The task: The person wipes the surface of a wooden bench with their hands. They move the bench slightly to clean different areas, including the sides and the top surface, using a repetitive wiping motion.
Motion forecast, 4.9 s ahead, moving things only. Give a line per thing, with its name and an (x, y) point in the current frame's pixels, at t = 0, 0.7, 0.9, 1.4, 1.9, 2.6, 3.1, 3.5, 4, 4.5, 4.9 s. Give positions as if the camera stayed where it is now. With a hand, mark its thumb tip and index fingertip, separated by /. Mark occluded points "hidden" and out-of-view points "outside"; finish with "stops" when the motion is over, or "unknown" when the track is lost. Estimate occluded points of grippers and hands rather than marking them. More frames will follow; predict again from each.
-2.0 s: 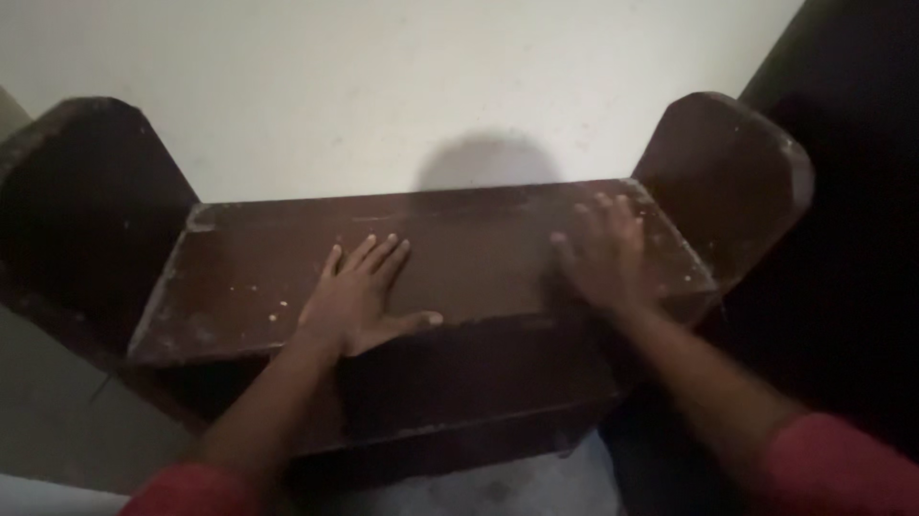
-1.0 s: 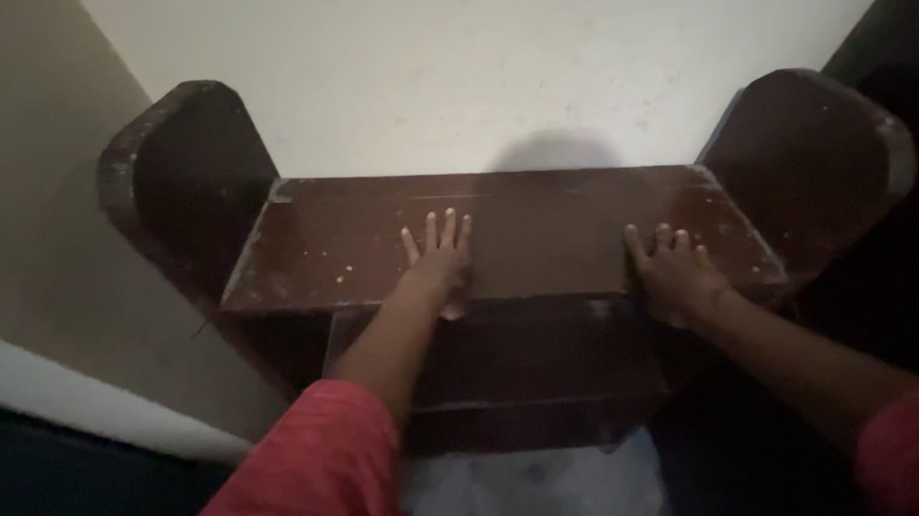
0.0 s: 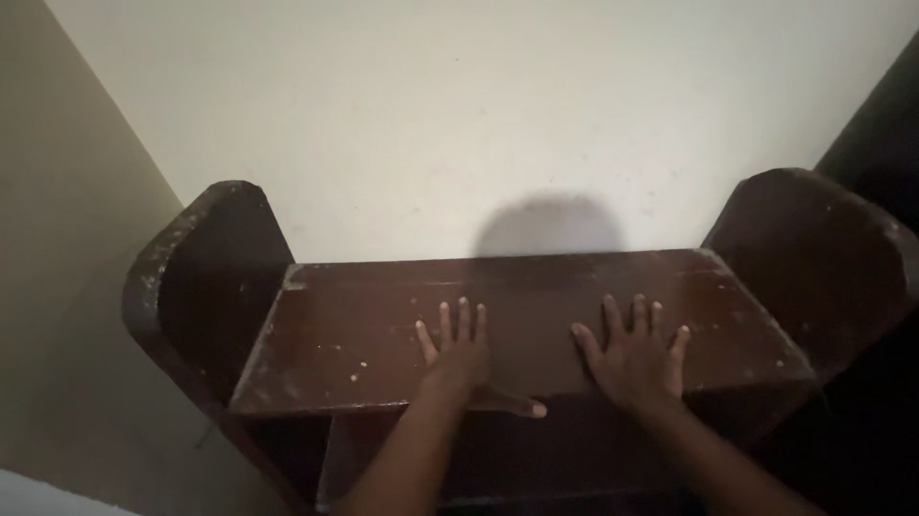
left hand: (537, 422)/(475, 304) (488, 388)/(474, 304) (514, 422)/(462, 325) (383, 395)/(352, 330) (407, 386)/(373, 325) (394, 347)/(340, 304) (467, 369)/(434, 319) (473, 364)/(439, 312) (465, 364)/(426, 317) (449, 359)/(402, 310) (427, 351)/(380, 318)
right hand: (579, 328)/(616, 296) (566, 344)/(602, 308) (558, 348)/(595, 313) (511, 386)/(526, 341) (496, 364)/(511, 341) (499, 350)/(530, 316) (493, 369)/(526, 335) (498, 361)/(531, 326) (488, 361)/(514, 321) (465, 361)/(495, 321) (439, 360)/(473, 320)

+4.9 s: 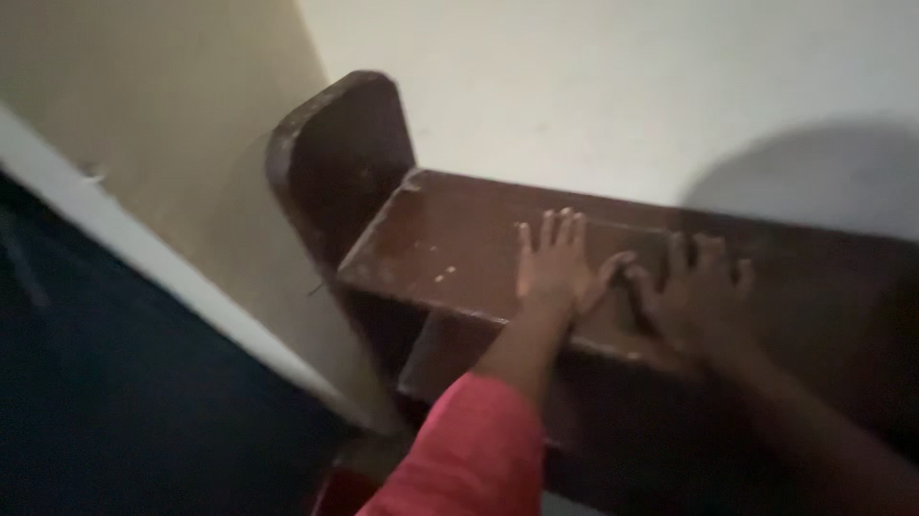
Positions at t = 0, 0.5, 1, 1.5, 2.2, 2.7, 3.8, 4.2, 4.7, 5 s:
dark brown wooden bench with shelves: (643, 298) (643, 298) (643, 298) (643, 298) (643, 298) (643, 298) (643, 298) (595, 320) (590, 311) (602, 311)
left hand: (630, 254)/(577, 210) (627, 295)/(616, 209) (613, 333)/(585, 247) (594, 302)/(579, 280) (327, 202)/(309, 113) (281, 177)/(268, 136) (382, 232)/(363, 160) (559, 244)/(522, 228) (566, 237)/(563, 225) (557, 242)/(558, 219)
right hand: (635, 268)/(682, 234) (654, 257)/(690, 232) (668, 292)/(661, 268) (615, 278)/(624, 229) (369, 209)/(354, 118) (335, 183)/(287, 130) (569, 247)/(566, 237) (638, 261)/(637, 259) (641, 272)/(659, 268) (624, 277)/(642, 254)

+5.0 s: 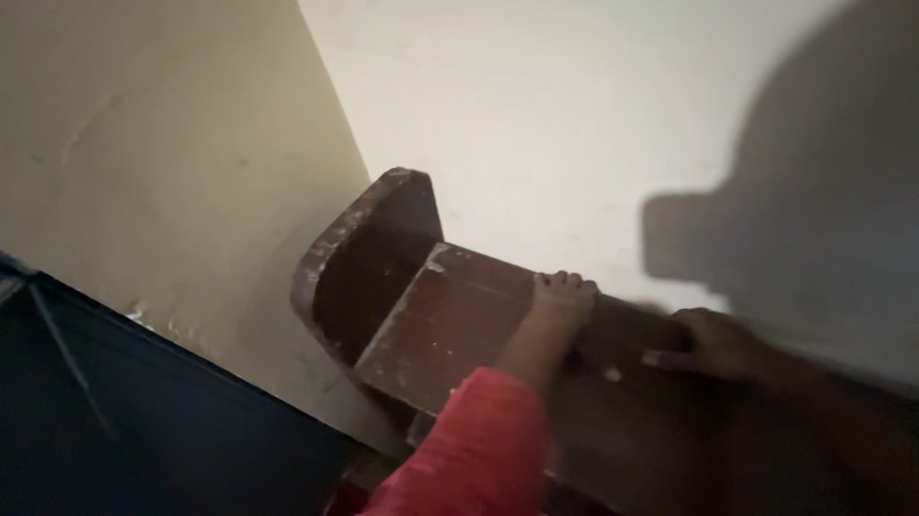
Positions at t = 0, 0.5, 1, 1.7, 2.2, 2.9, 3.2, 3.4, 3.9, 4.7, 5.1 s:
left hand: (586, 310)/(589, 287) (595, 324)/(600, 288) (589, 340)/(578, 294) (564, 373)/(569, 306) (565, 403)/(569, 312) (549, 382)/(553, 314) (581, 357)/(573, 316) (599, 354)/(585, 315) (588, 314)/(587, 302) (592, 307)/(592, 299) (608, 297)/(605, 284)
right hand: (648, 364)/(667, 337) (660, 375)/(674, 341) (642, 365)/(650, 321) (664, 343)/(680, 303) (646, 359)/(666, 314) (608, 350)/(645, 308) (623, 350)/(638, 299) (625, 355)/(640, 314) (622, 349)/(630, 338) (615, 356)/(623, 334) (644, 356)/(643, 330)

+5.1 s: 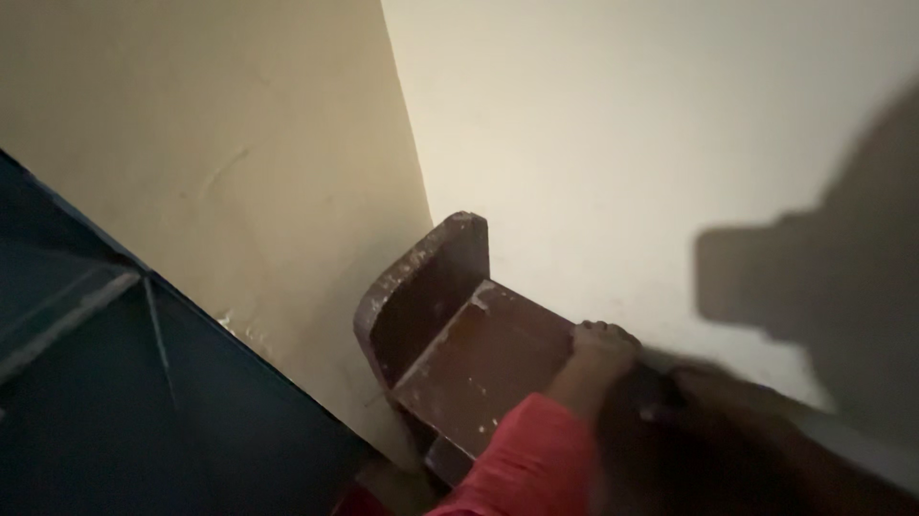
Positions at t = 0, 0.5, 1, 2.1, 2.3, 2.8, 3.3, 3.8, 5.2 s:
dark brown wooden bench with shelves: (632, 462) (623, 438) (636, 450) (557, 451) (535, 446) (523, 430) (526, 415) (519, 420) (535, 435)
left hand: (627, 357)/(625, 344) (607, 364)/(599, 342) (634, 360)/(636, 358) (421, 322)/(415, 281) (414, 331)/(413, 277) (381, 320)/(377, 306) (390, 315)/(377, 295) (387, 316)/(379, 296) (396, 285)/(387, 265)
right hand: (660, 423)/(661, 395) (632, 409)/(635, 393) (664, 402)/(663, 389) (440, 321)/(422, 257) (413, 306)/(374, 255) (406, 297)/(389, 286) (392, 286)/(387, 280) (381, 275)/(389, 275) (416, 283)/(389, 264)

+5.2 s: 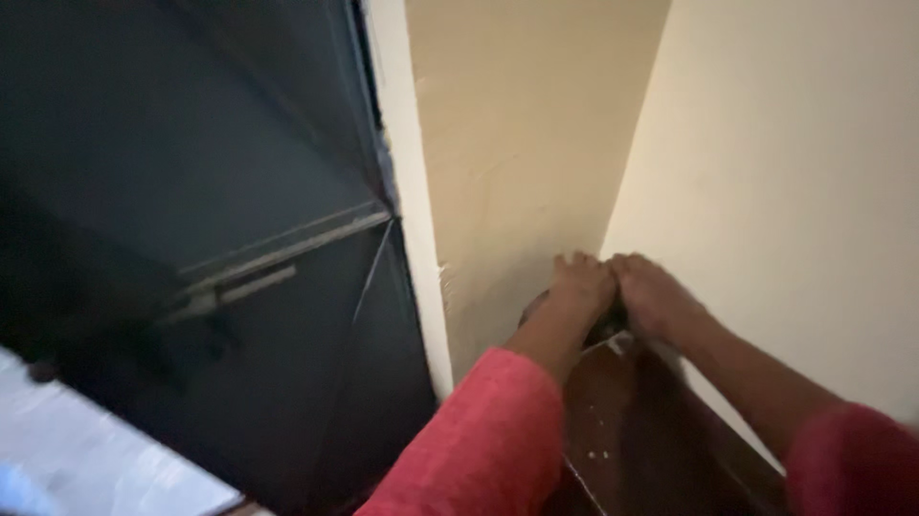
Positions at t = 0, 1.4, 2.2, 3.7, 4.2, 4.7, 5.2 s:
dark brown wooden bench with shelves: (682, 499) outside outside outside outside outside outside
left hand: (604, 289)/(602, 268) outside outside outside outside outside (653, 343)/(674, 313)
right hand: (629, 297)/(612, 269) outside outside outside outside outside (703, 377)/(718, 333)

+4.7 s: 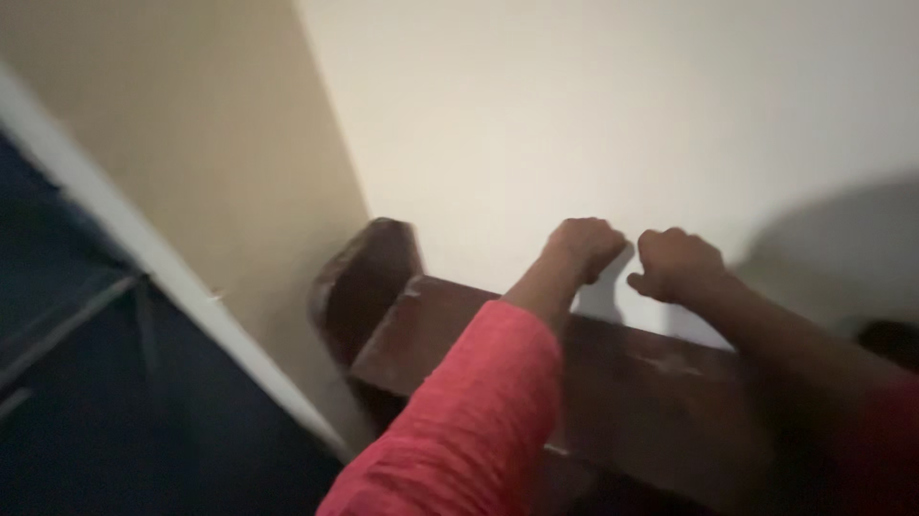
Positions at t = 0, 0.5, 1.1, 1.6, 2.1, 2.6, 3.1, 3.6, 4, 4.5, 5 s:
dark brown wooden bench with shelves: (603, 398) (603, 398) (546, 383) (528, 385) (522, 384) (540, 381) stops
left hand: (591, 265)/(600, 262) (394, 299)/(396, 268) (347, 303)/(339, 293) (348, 324)/(341, 311) (347, 309)/(332, 294) (356, 293)/(318, 244) (411, 213)/(389, 189) (433, 241)/(418, 206) (469, 257)/(468, 217) (536, 336)/(542, 277) (552, 391)/(560, 314)
right hand: (637, 280)/(661, 265) (432, 300)/(427, 264) (352, 296)/(332, 279) (351, 292)/(344, 287) (349, 286)/(343, 283) (383, 293)/(338, 250) (428, 231)/(407, 194) (430, 226)/(437, 198) (481, 235)/(490, 203) (545, 326)/(547, 280) (553, 369)/(550, 339)

